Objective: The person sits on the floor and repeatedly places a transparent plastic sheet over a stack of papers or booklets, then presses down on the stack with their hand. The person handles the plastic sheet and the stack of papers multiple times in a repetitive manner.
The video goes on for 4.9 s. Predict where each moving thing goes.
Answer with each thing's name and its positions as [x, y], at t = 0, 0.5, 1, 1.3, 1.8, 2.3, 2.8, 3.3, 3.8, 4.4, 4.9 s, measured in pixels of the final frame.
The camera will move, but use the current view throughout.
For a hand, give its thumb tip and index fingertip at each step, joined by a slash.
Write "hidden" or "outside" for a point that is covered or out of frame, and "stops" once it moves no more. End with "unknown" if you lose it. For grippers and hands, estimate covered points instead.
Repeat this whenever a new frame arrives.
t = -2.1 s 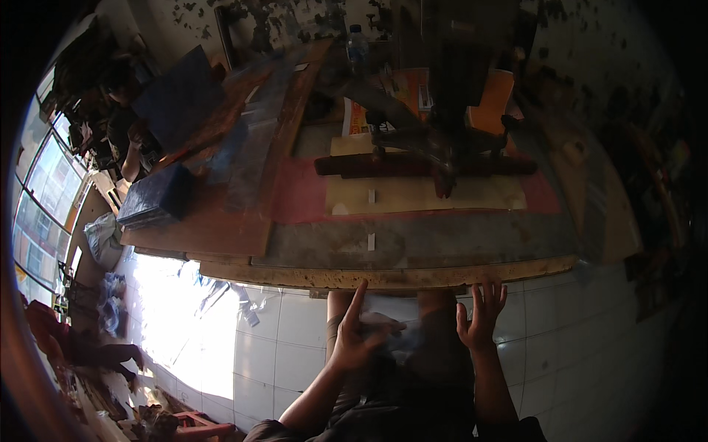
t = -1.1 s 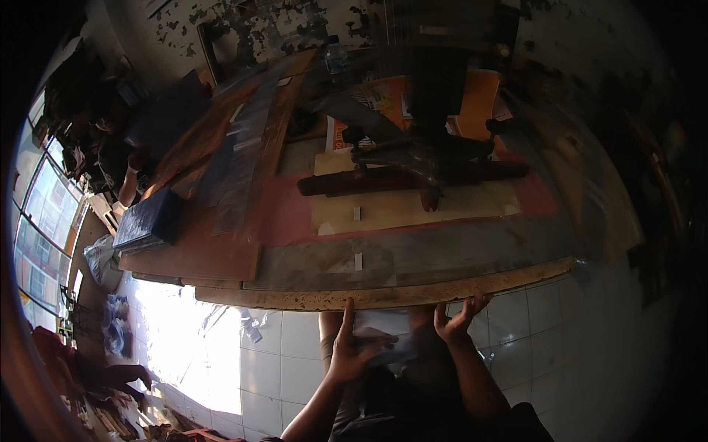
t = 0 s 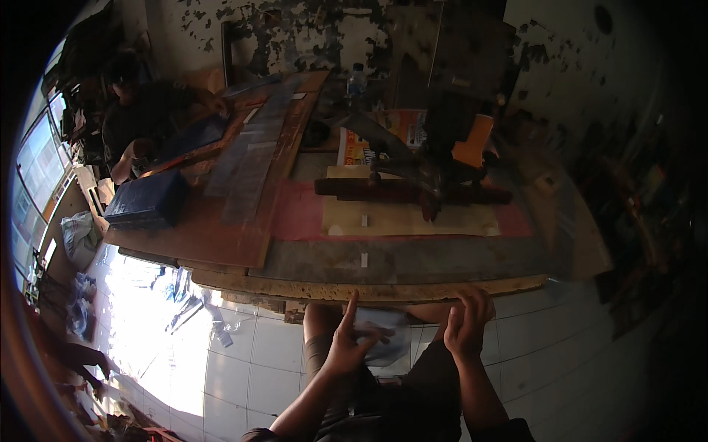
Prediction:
bundle of long clear plastic strips: [384, 336] [385, 341] [383, 341] [398, 354] [398, 358] [411, 347] [418, 359] [440, 343] [447, 338] [463, 360] [464, 321]
small clear plastic sheet: hidden [393, 205] [402, 284] [390, 260] [429, 186] [483, 136] [519, 151] [414, 399] hidden hidden hidden
left hand: [375, 338]/[349, 294] [380, 336]/[353, 289] [379, 347]/[351, 291] [386, 361]/[361, 304] [395, 361]/[371, 314] [406, 350]/[387, 306] [419, 350]/[408, 307] [442, 329]/[445, 310] [440, 342]/[441, 317] [393, 408]/[414, 393] [414, 380]/[425, 356]
right hand: [449, 308]/[456, 290] [392, 212]/[402, 193] [415, 276]/[417, 269] [398, 231]/[391, 227] [446, 189]/[437, 176] [496, 153]/[489, 153] [531, 170]/[528, 170] [427, 411]/[428, 408] [481, 354]/[462, 358] [519, 329]/[529, 321] [508, 260]/[522, 237]

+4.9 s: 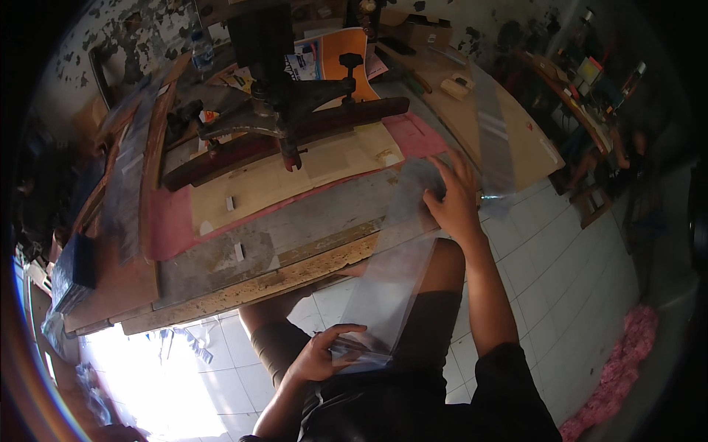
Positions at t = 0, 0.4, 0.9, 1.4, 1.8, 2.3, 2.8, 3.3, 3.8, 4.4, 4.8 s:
bundle of long clear plastic strips: [392, 278] [392, 273] [395, 268] [395, 267] [394, 266] [395, 265] [393, 266] [394, 268] [389, 278] [392, 301] [393, 298]
small clear plastic sheet: hidden hidden hidden hidden hidden hidden hidden hidden hidden [427, 257] [429, 225]
left hand: [359, 357]/[362, 328] [358, 360]/[360, 332] [360, 361]/[361, 331] [357, 361]/[361, 330] [358, 362]/[361, 331] [359, 362]/[360, 330] [357, 360]/[360, 328] [358, 358]/[359, 327] [360, 360]/[362, 327] [365, 374]/[369, 346] [366, 372]/[370, 343]
right hand: [429, 188]/[438, 157] [418, 177]/[421, 157] [418, 178]/[419, 157] [418, 178]/[417, 157] [418, 177]/[418, 157] [416, 176]/[417, 159] [416, 173]/[417, 160] [418, 170]/[418, 169] [427, 206]/[430, 202] [444, 235]/[446, 225] [446, 213]/[449, 210]

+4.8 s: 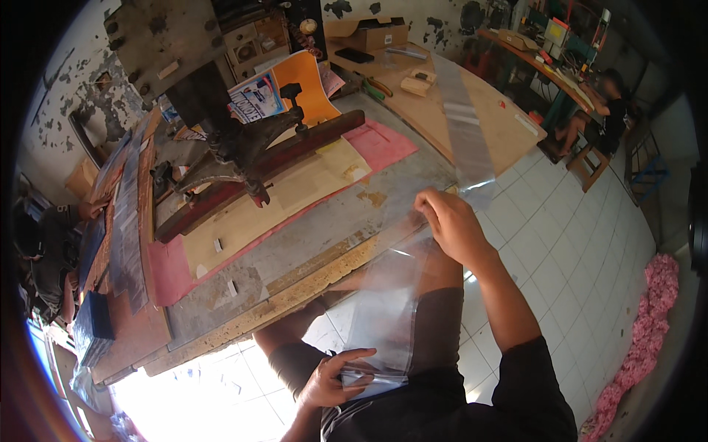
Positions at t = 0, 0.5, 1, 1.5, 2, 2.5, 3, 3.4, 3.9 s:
bundle of long clear plastic strips: [385, 307] [364, 379] [350, 359] [348, 361] [347, 358] [352, 352] [354, 352] [360, 354] [355, 365]
small clear plastic sheet: [405, 230] [409, 325] [363, 307] [352, 312] [353, 321] [352, 319] hidden hidden hidden
left hand: [371, 381]/[369, 353] [351, 404]/[359, 375] [345, 377]/[348, 345] [346, 376]/[348, 342] [343, 376]/[344, 341] [347, 367]/[337, 325] [352, 355]/[344, 336] [351, 363]/[351, 354] [346, 380]/[342, 374]
right hand: [420, 215]/[421, 211] [402, 295]/[403, 292] [372, 293]/[372, 285] [370, 300]/[372, 296] [370, 302]/[370, 300] [362, 318]/[363, 312] [353, 366]/[356, 352] [365, 337]/[364, 302] [369, 321]/[364, 309]

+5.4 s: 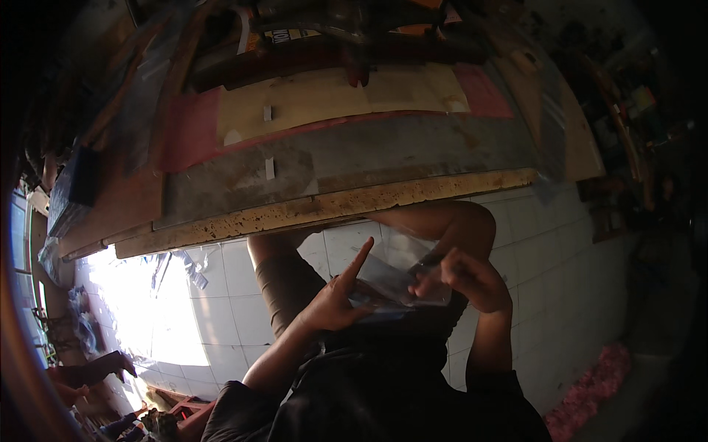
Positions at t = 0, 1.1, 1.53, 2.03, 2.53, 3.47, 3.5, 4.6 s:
bundle of long clear plastic strips: [383, 292] [373, 283] [369, 280] [363, 292] [359, 290] [359, 282] [360, 282] [352, 282]
small clear plastic sheet: [416, 276] [406, 402] [339, 105] [313, 108] [302, 106] [300, 102] stops
left hand: [371, 306]/[365, 242] [355, 277]/[355, 264] [344, 290]/[347, 277] [340, 298]/[344, 281] [339, 293]/[339, 280] [335, 289]/[334, 273] stops
right hand: [439, 272]/[433, 274] [435, 370]/[432, 356] [353, 176]/[357, 134] [310, 143]/[323, 94] [297, 137]/[306, 97] [290, 125]/[298, 84] stops

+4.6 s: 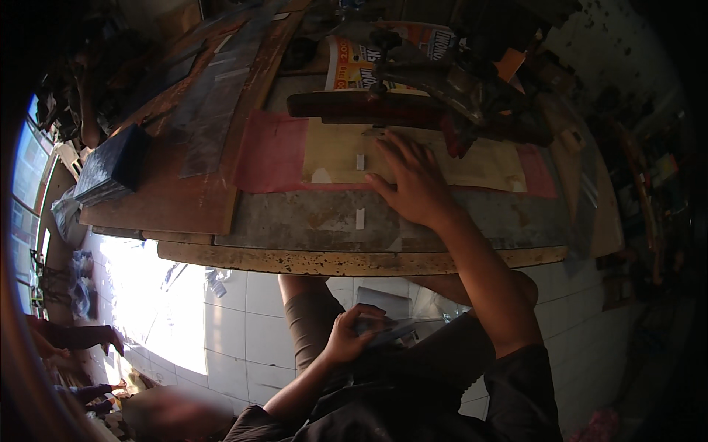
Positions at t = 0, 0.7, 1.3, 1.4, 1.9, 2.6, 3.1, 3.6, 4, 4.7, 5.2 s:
bundle of long clear plastic strips: [396, 328] [388, 332] [387, 328] [387, 327] [383, 322] [381, 326] [380, 322] [384, 320] [383, 319] [384, 320] [390, 319]
right hand: [372, 178]/[384, 139] [372, 177]/[384, 140] [374, 176]/[385, 151] [374, 176]/[387, 153] [370, 182]/[382, 166] [457, 289]/[476, 267] [446, 275]/[479, 268] [451, 273]/[481, 269] unknown

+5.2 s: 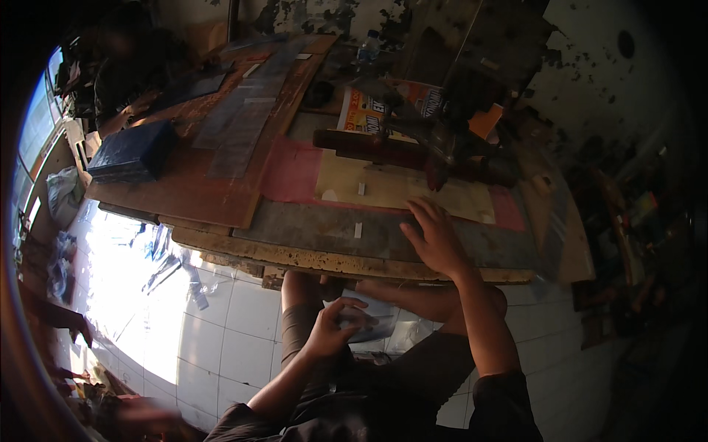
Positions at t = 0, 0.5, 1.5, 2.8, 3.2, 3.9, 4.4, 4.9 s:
right hand: [407, 226]/[411, 203] [391, 177]/[393, 164] [391, 215]/[395, 192] [386, 214]/[392, 190] [389, 215]/[393, 195] [389, 222]/[392, 202] [410, 263]/[413, 239] [427, 292]/[455, 285]

